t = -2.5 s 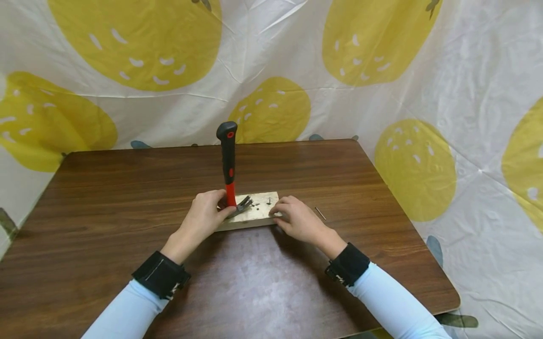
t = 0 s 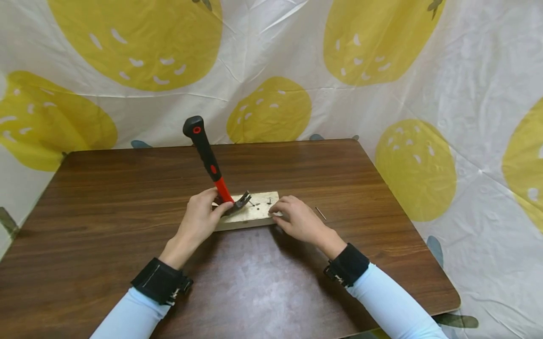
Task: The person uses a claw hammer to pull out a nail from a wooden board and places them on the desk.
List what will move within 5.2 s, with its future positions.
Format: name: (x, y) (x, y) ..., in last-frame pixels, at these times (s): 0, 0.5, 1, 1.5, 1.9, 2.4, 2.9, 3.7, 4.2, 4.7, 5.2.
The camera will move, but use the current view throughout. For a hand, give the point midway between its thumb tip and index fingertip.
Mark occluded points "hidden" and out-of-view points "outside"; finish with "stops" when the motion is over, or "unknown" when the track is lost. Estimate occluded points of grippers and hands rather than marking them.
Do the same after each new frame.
red and black claw hammer: (213, 170) (215, 170) (221, 169) (226, 169) (229, 171) (229, 171) (228, 172) (230, 171) (234, 170) (242, 167) (252, 167)
metal nail: (251, 202) (255, 202) (264, 205) (264, 207) (265, 207) (273, 200) hidden hidden hidden hidden hidden
left hand: (230, 199) (236, 200) (242, 202) (245, 204) (245, 205) (242, 206) (238, 205) (234, 205) (235, 204) (239, 202) (244, 200)
right hand: (268, 212) (264, 200) (259, 203) (260, 205) (261, 204) (270, 198) (285, 205) (304, 211) (307, 209) (304, 207) (287, 207)

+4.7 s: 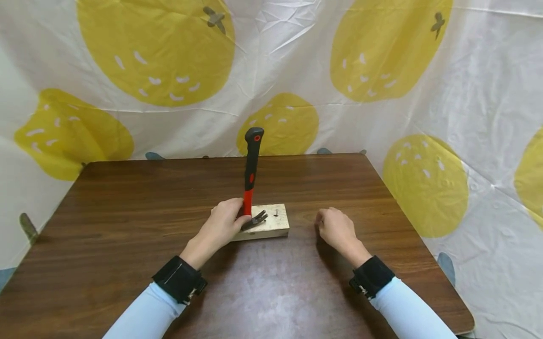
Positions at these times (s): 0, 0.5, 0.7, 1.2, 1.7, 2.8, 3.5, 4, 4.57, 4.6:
red and black claw hammer: (251, 178) (260, 178) (263, 178) (269, 177) (271, 177) (266, 178) (259, 180) (259, 180) (250, 180) (250, 180)
left hand: (248, 212) (252, 210) (254, 210) (257, 208) (260, 208) (259, 209) (258, 208) (258, 209) stops
right hand: (312, 218) (295, 218) (287, 219) (281, 222) stops

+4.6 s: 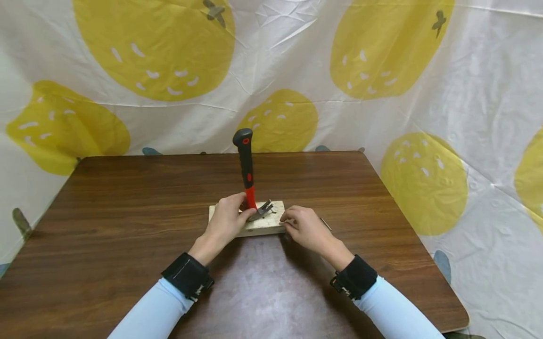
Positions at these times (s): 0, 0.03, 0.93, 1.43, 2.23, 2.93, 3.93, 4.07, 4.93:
red and black claw hammer: (249, 177) (249, 177) (238, 176) (234, 173) (242, 175) (245, 175) stops
right hand: (279, 219) (279, 219) (276, 213) (275, 207) (268, 211) (267, 215) (276, 212) (279, 211) (306, 221)

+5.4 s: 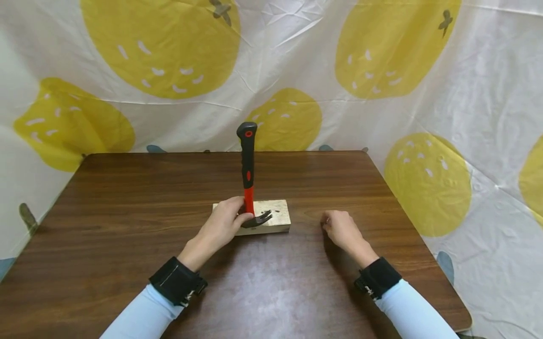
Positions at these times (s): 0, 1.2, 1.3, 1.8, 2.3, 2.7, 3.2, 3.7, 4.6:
red and black claw hammer: (249, 175) (249, 177) (250, 178) (255, 182) (256, 182) (252, 187) (258, 181) (255, 179) (263, 187)
right hand: (315, 220) (297, 209) (290, 209) (262, 216) (253, 220) (254, 219) (259, 217) stops

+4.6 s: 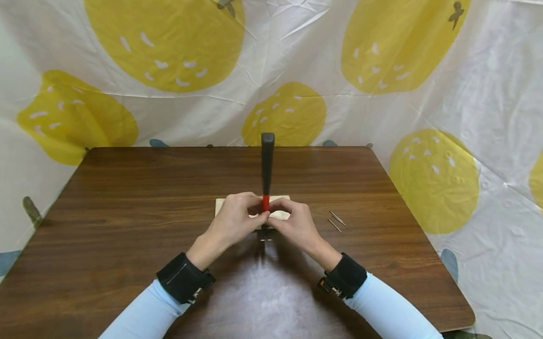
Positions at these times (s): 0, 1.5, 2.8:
red and black claw hammer: (266, 183) (305, 174) (310, 194)
left hand: (264, 208) (237, 216) (223, 221)
right hand: (262, 210) (291, 208) (311, 229)

